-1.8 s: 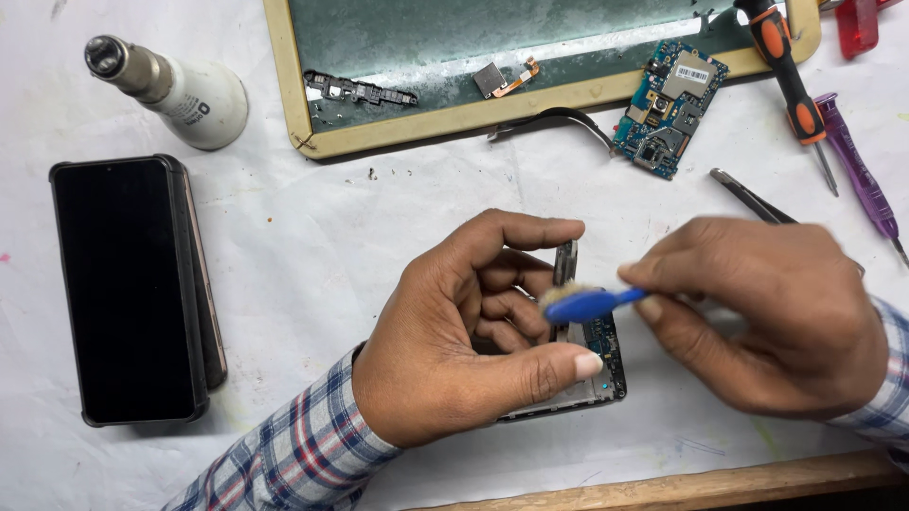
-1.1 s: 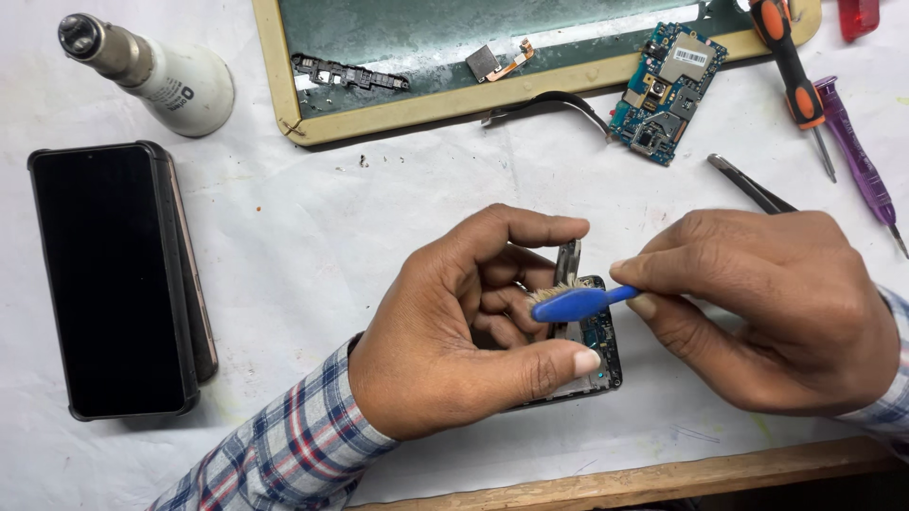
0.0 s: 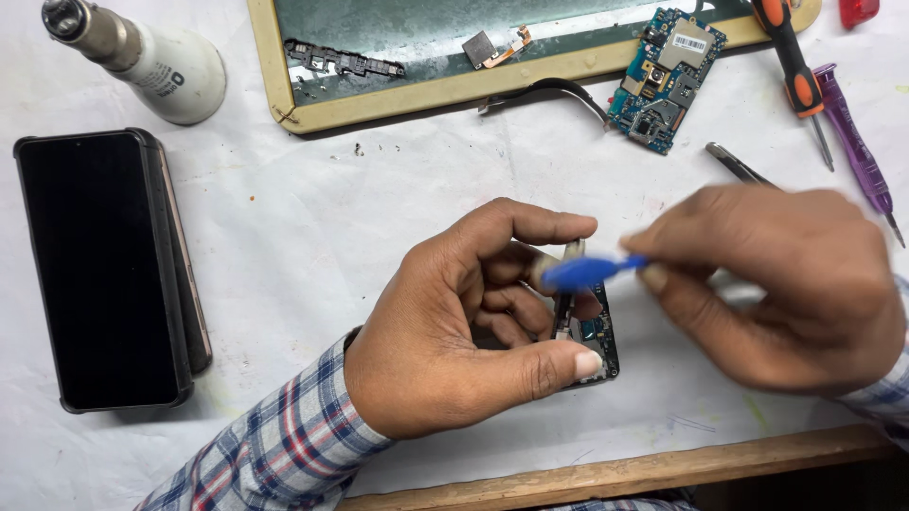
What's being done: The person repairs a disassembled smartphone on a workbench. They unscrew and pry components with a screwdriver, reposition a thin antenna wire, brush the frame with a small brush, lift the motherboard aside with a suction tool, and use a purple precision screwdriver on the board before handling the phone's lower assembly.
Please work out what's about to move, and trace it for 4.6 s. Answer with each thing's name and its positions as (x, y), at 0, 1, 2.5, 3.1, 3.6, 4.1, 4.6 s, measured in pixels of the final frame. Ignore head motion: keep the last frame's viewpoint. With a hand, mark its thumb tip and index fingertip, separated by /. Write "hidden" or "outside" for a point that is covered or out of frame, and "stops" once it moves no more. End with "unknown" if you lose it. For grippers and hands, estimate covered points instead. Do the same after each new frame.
blue toothbrush: (628, 264) outside (889, 115) stops
black speaker module: (567, 291) (659, 471) (569, 273) (574, 323) (568, 326) (569, 331) (630, 276)
left hand: (582, 361)/(585, 233) outside/(707, 396) (532, 283)/(524, 207) (545, 300)/(542, 245) (553, 309)/(537, 235) (554, 317)/(540, 236) (516, 284)/(504, 225)
right hand: (654, 276)/(643, 242) (806, 55)/(810, 37) (636, 307)/(654, 239) (618, 399)/(621, 237) (602, 395)/(582, 232) (601, 375)/(583, 241) (660, 343)/(649, 185)

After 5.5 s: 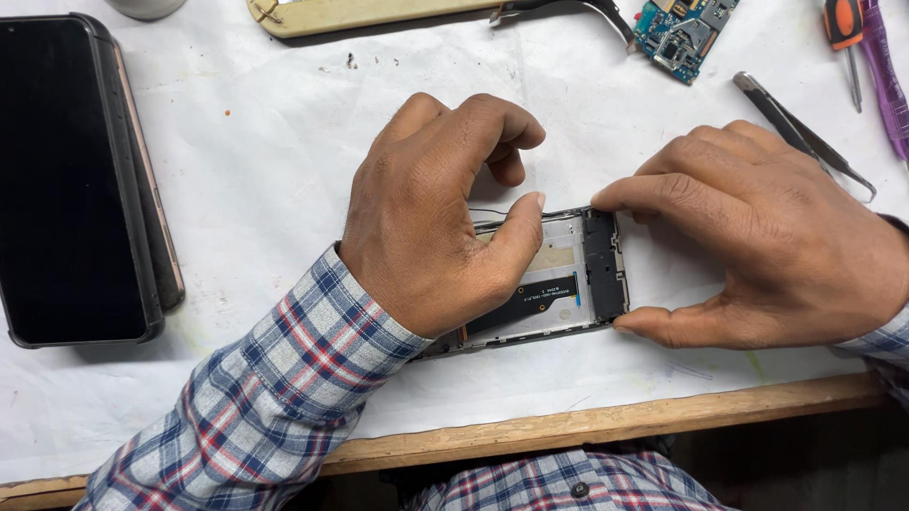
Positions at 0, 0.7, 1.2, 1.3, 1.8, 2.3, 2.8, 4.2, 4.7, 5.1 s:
black speaker module: (605, 264) (607, 268) (602, 270) (602, 270) (603, 271) (604, 273) (601, 268) (594, 258) (588, 252) (572, 242)
left hand: (524, 204)/(528, 145) (526, 202)/(528, 144) (524, 202)/(526, 144) (524, 202)/(526, 144) (530, 218)/(533, 193) (536, 228)/(530, 213) (547, 262)/(562, 234) (559, 292)/(580, 254) (558, 279)/(553, 251) (557, 313)/(548, 277)
right hand: (636, 327)/(607, 196) (642, 332)/(610, 201) (639, 337)/(606, 204) (638, 338)/(605, 203) (643, 340)/(605, 200) (645, 343)/(616, 210) (643, 259)/(639, 215) (630, 287)/(645, 233) (613, 274)/(640, 227) (593, 270)/(634, 232)

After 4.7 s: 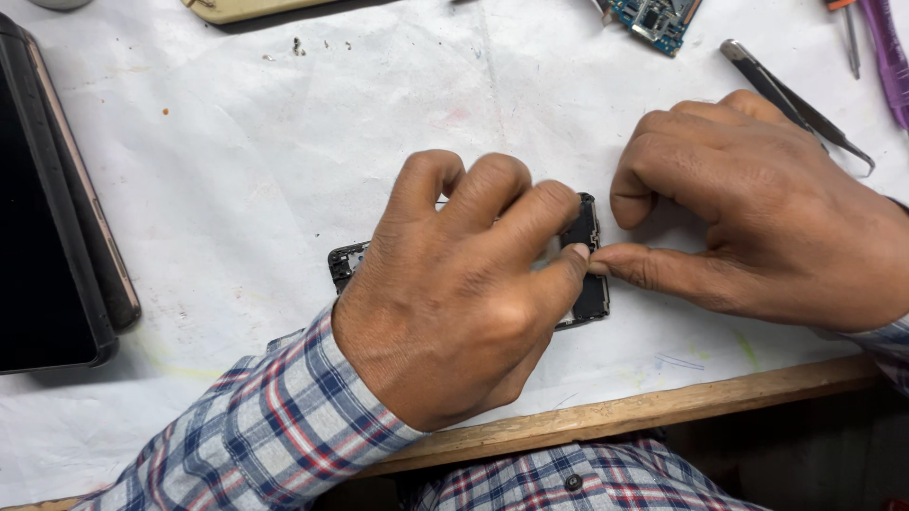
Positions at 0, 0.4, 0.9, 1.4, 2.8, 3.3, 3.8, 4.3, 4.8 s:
black speaker module: (588, 261) (571, 251) (568, 253) (581, 250) (575, 244) (572, 244) (573, 244) (577, 244) (581, 238)
blue phone motherboard: (655, 17) (655, 17) (655, 17) (655, 17) (655, 17) outside outside (561, 116) (579, 95)
left hand: (558, 290)/(552, 261) (558, 325)/(547, 287) (569, 354)/(552, 296) (601, 365)/(560, 315) (587, 336)/(566, 287) (595, 339)/(573, 287) (593, 336)/(572, 284) (598, 337)/(577, 283) (601, 332)/(580, 284)
right hand: (612, 277)/(638, 229) (592, 273)/(632, 233) (569, 228)/(613, 206) (580, 224)/(624, 193) (581, 205)/(602, 184) (642, 76)/outside (650, 70)/outside (569, 184)/(584, 39) (585, 167)/(607, 22)

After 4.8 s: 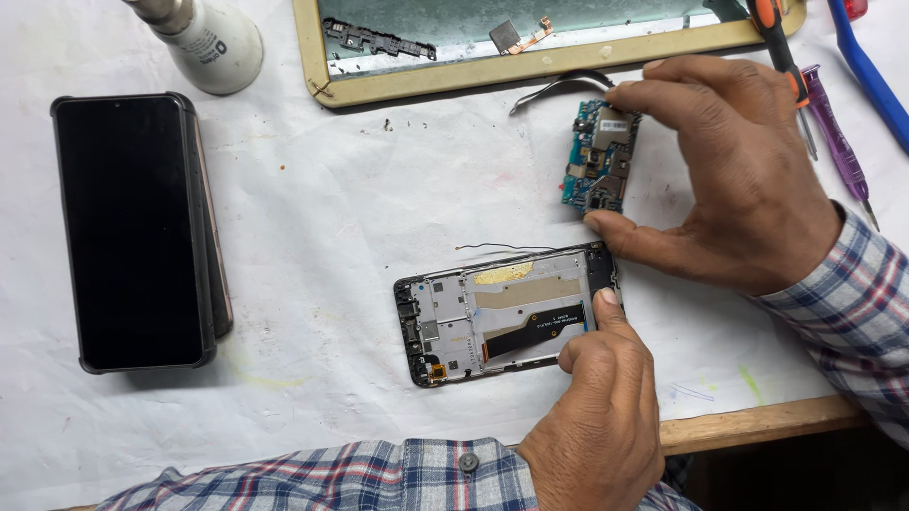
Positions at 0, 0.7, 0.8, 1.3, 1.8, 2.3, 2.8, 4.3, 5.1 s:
black speaker module: (604, 285) (604, 285) (604, 285) (605, 289) (596, 296) (587, 296) (578, 300) (584, 299) (592, 296)
blue phone motherboard: (601, 156) (628, 139) (630, 138) (579, 159) (439, 175) (427, 176) stops
purple precision screwdriver: (838, 145) (838, 145) (838, 145) (838, 145) (838, 145) (838, 145) (838, 151) hidden (838, 73)
left hand: (625, 380)/(603, 331) (620, 377)/(598, 334) (620, 377)/(598, 334) (615, 372)/(597, 330) (607, 373)/(589, 332) (597, 377)/(582, 338) (594, 386)/(572, 352) (592, 378)/(577, 342) (597, 379)/(579, 344)
right hand: (606, 221)/(625, 97) (632, 203)/(666, 73) (631, 202)/(666, 71) (592, 223)/(603, 91) (443, 231)/(409, 105) (818, 30)/(833, 42) (812, 154)/(838, 144) (834, 51)/(816, 54) (889, 40)/(826, 65)

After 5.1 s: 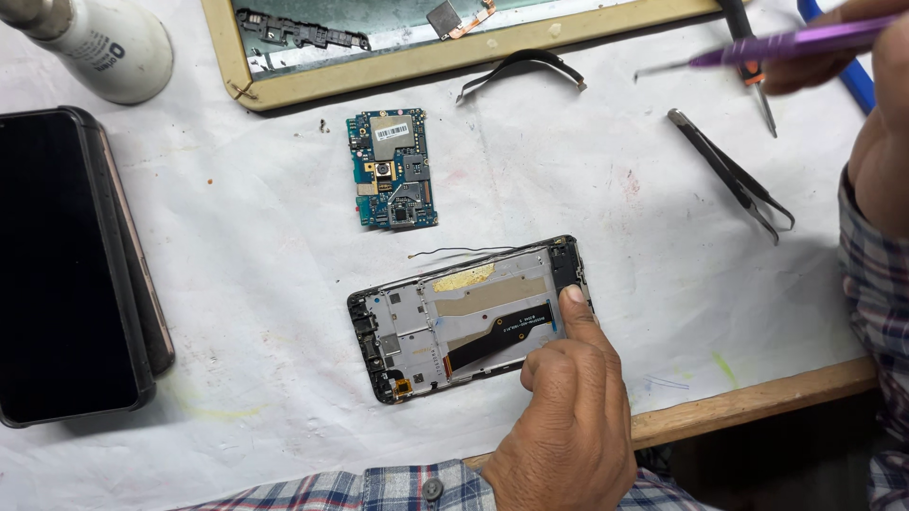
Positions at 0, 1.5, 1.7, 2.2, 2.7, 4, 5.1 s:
black speaker module: (570, 281) hidden hidden (515, 231) (493, 191) (471, 130) (471, 130)
purple precision screwdriver: (795, 44) (780, 150) (780, 151) (791, 138) (783, 119) (762, 47) (753, 100)
left hand: (579, 363)/(559, 330) (582, 349)/(547, 274) (574, 351)/(550, 286) (528, 257)/(470, 196) (516, 223)/(446, 152) (537, 206)/(500, 167) (561, 146)/(564, 118)
right hand: (845, 1)/(785, 31) (788, 111)/(754, 118) (780, 110)/(747, 119) (798, 114)/(755, 129) (807, 120)/(759, 122) (788, 66)/(736, 57) (874, 90)/(778, 85)

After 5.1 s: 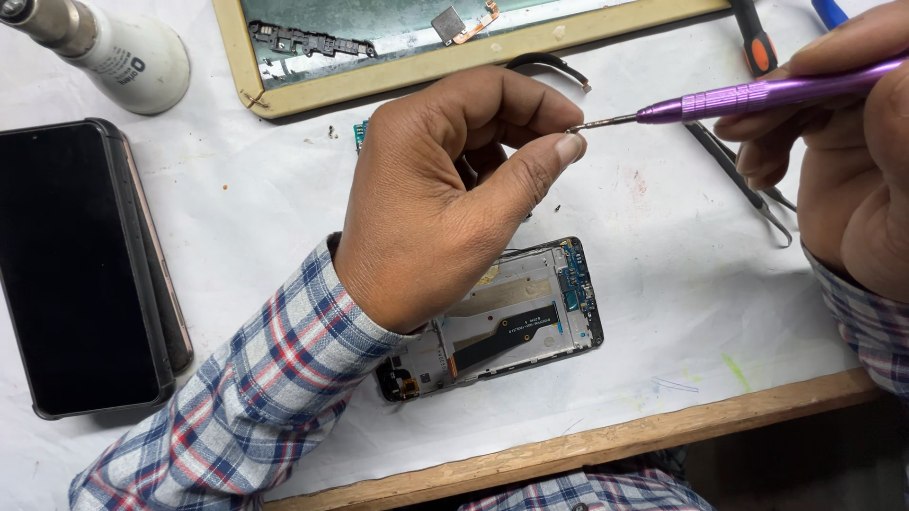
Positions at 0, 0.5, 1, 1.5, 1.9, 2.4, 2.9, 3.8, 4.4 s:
purple precision screwdriver: (760, 97) (760, 106) (757, 109) (763, 104) (753, 203) (752, 286) (739, 290) (726, 286) (728, 272)
left hand: (566, 147)/(570, 118) (568, 143)/(568, 125) (564, 145)/(565, 139) (569, 153)/(569, 131) (553, 204)/(544, 174) (570, 261)/(547, 212) (577, 264)/(554, 211) (591, 278)/(599, 241) (645, 295)/(640, 270)
right hand: (895, 83)/(794, 81) (892, 93)/(790, 88) (886, 98)/(785, 86) (908, 96)/(799, 94) (863, 173)/(778, 157) (727, 285)/(709, 271) (704, 286)/(700, 276) (670, 347)/(686, 271) (729, 313)/(717, 214)

